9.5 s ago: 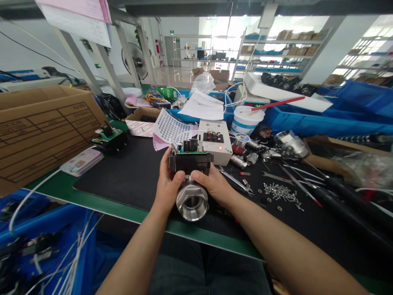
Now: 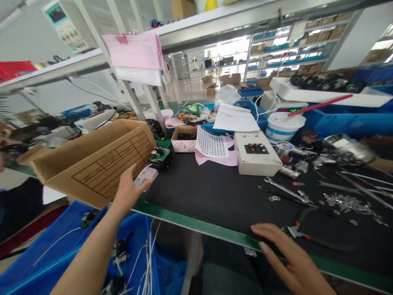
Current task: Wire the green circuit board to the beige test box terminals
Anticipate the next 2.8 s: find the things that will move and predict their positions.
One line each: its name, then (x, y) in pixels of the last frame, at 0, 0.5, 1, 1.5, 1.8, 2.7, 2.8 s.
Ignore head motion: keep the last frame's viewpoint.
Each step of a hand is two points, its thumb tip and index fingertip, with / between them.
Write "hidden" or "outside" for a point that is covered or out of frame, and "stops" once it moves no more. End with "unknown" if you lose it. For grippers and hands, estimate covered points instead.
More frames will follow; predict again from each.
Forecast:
green circuit board in black housing: (161, 157) (161, 157) (187, 171) (218, 188) (240, 200) (247, 190) (247, 190)
white cable with colored wire ends: hidden hidden (242, 188) (295, 136) (287, 146) (285, 153) (285, 153)
white sheet of round stickers: (212, 144) (212, 144) (212, 144) (212, 144) (212, 144) (202, 136) (195, 137)
left hand: (149, 180)/(132, 167) (162, 146)/(143, 135) unknown
right hand: (262, 247)/(253, 233) (315, 228)/(303, 215) (252, 172)/(240, 191) (290, 115)/(287, 122) (317, 123)/(307, 142) (328, 146)/(317, 153) (326, 147)/(316, 153)

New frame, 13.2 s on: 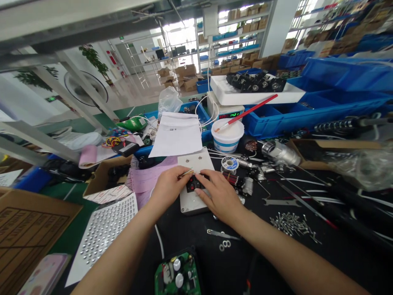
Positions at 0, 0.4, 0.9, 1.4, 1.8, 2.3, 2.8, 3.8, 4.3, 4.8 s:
white cable with colored wire ends: (183, 175) (185, 176) (186, 176) (151, 191) (150, 194) (159, 239) (150, 194) (160, 242) (152, 189) (149, 189)
left hand: (191, 173)/(193, 176) (190, 175)/(192, 179) (193, 175)/(195, 178) (192, 175)/(195, 169) (193, 177)/(194, 180) (187, 182)/(189, 184) (189, 183)/(190, 184) (193, 180)/(193, 181) (198, 180)/(197, 184) (203, 178)/(201, 184)
right hand: (197, 188)/(196, 175) (195, 191)/(195, 180) (204, 178)/(202, 171) (197, 172)/(197, 176) (200, 176)/(197, 178) (194, 199)/(191, 190) (198, 190)/(196, 188) (203, 194)/(198, 187) (207, 195)/(202, 180) (208, 197)/(204, 187)

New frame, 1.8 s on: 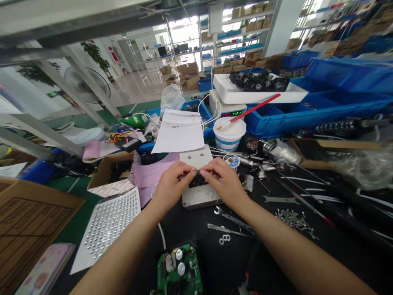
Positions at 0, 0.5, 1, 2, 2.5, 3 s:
white cable with colored wire ends: (154, 188) (161, 231) (152, 188) (163, 234) (154, 183) (152, 183)
left hand: (195, 172)/(196, 175) (189, 178)/(191, 179) (191, 178)/(192, 179) (195, 175)/(195, 177) (199, 176)/(199, 180) (204, 174)/(203, 180)
right hand: (202, 172)/(199, 173) (196, 194)/(192, 185) (200, 185)/(198, 183) (205, 189)/(200, 183) (209, 190)/(204, 175) (210, 192)/(206, 183)

